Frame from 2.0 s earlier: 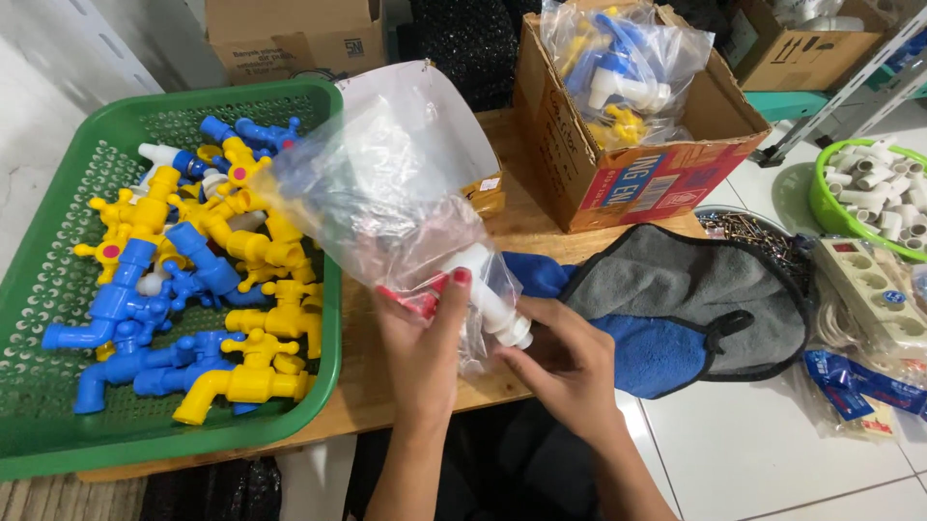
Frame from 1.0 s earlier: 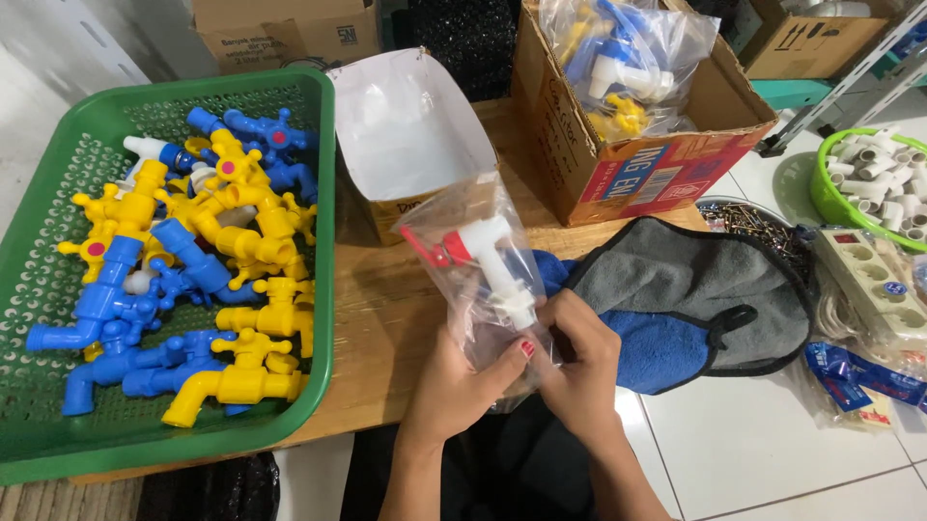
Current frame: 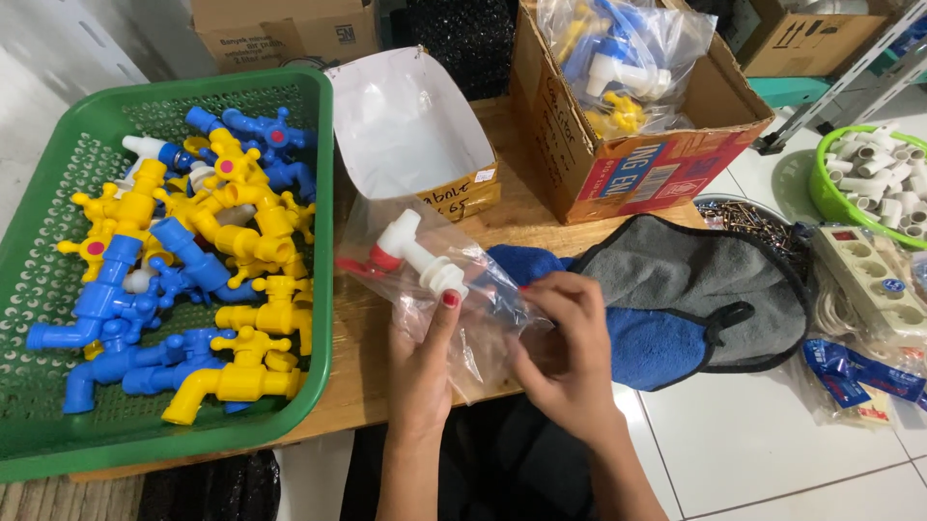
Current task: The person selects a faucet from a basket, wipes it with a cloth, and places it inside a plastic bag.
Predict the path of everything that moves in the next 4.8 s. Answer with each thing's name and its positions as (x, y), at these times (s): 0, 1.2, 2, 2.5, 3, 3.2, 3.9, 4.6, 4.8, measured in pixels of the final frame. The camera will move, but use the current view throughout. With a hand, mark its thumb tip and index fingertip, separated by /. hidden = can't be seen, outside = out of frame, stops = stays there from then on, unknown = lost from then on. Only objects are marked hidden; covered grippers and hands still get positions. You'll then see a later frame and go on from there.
white faucet with red handle: (413, 256) (507, 270) (505, 265) (503, 260) (498, 282) (519, 302) (508, 335) (500, 349) (497, 346)
clear plastic bag: (442, 289) (498, 300) (493, 294) (493, 290) (500, 319) (519, 343) (504, 335) (500, 352) (497, 353)
left hand: (454, 294)/(434, 252) (524, 339)/(497, 274) (516, 329)/(502, 283) (507, 322)/(489, 264) (491, 316)/(452, 278) (501, 336)/(480, 291) (497, 342)/(476, 247) (480, 318)/(494, 282) (468, 305)/(482, 287)
right hand: (511, 333)/(524, 293) (531, 318)/(554, 249) (523, 332)/(537, 281) (523, 328)/(533, 266) (560, 327)/(548, 326) (574, 379)/(560, 334) (567, 305)/(513, 267) (532, 316)/(516, 299) (538, 314)/(535, 309)

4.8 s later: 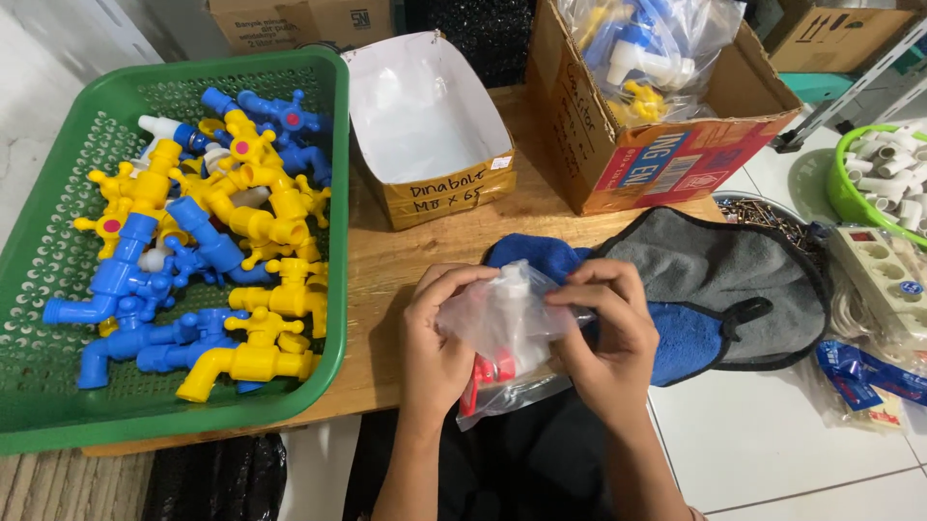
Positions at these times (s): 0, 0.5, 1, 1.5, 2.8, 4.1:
white faucet with red handle: (510, 333) (493, 348) (487, 340) (523, 328) (586, 316) (554, 266)
clear plastic bag: (510, 340) (493, 357) (479, 347) (511, 311) (554, 314) (529, 291)
left hand: (482, 291)/(497, 274) (462, 318)/(493, 300) (452, 295)/(467, 295) (469, 314)/(485, 271) (481, 309)/(470, 317) (476, 301)/(488, 287)
right hand: (552, 302)/(549, 297) (549, 333)/(527, 352) (489, 400)/(484, 318) (565, 360)/(533, 324) (599, 324)/(644, 277) (533, 396)/(519, 326)

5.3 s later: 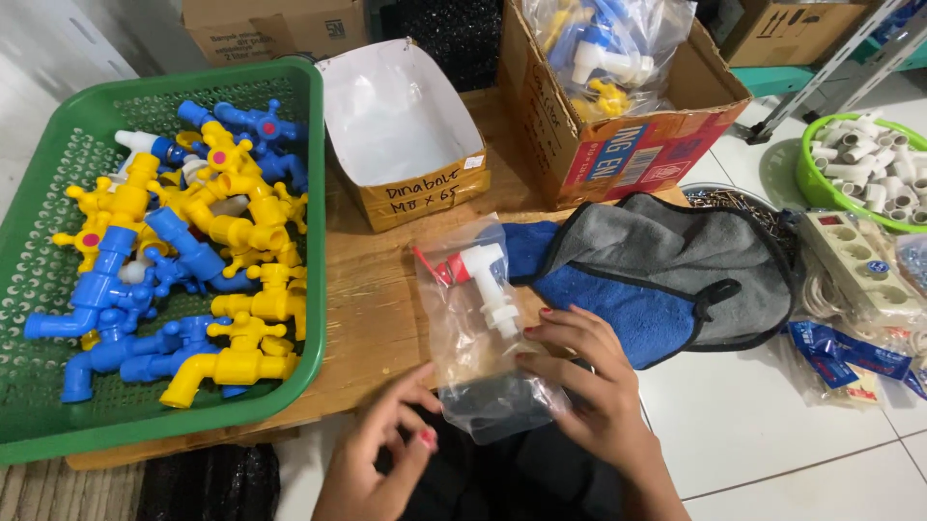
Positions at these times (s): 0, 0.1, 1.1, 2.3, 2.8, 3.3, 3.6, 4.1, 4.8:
white faucet with red handle: (482, 282) (482, 282) (482, 282) (472, 287) (469, 293) (651, 271) (704, 75) (614, 49) (613, 71)
clear plastic bag: (479, 326) (484, 326) (476, 308) (462, 308) (463, 303) (676, 258) (732, 48) (622, 28) (620, 47)
left hand: (424, 432)/(431, 368) (418, 404)/(422, 351) (434, 355)/(449, 351) (426, 367)/(422, 391) (438, 349)/(453, 368) (598, 285)/(588, 250) (690, 85)/(669, 68) (598, 32)/(587, 3) (578, 34)/(581, 16)
right hand: (535, 382)/(519, 360) (541, 385)/(529, 370) (541, 327)/(520, 324) (463, 387)/(460, 329) (510, 335)/(483, 321) (735, 223)/(735, 227) (792, 42)/(798, 19) (677, 29)/(673, 40) (678, 38)/(689, 5)

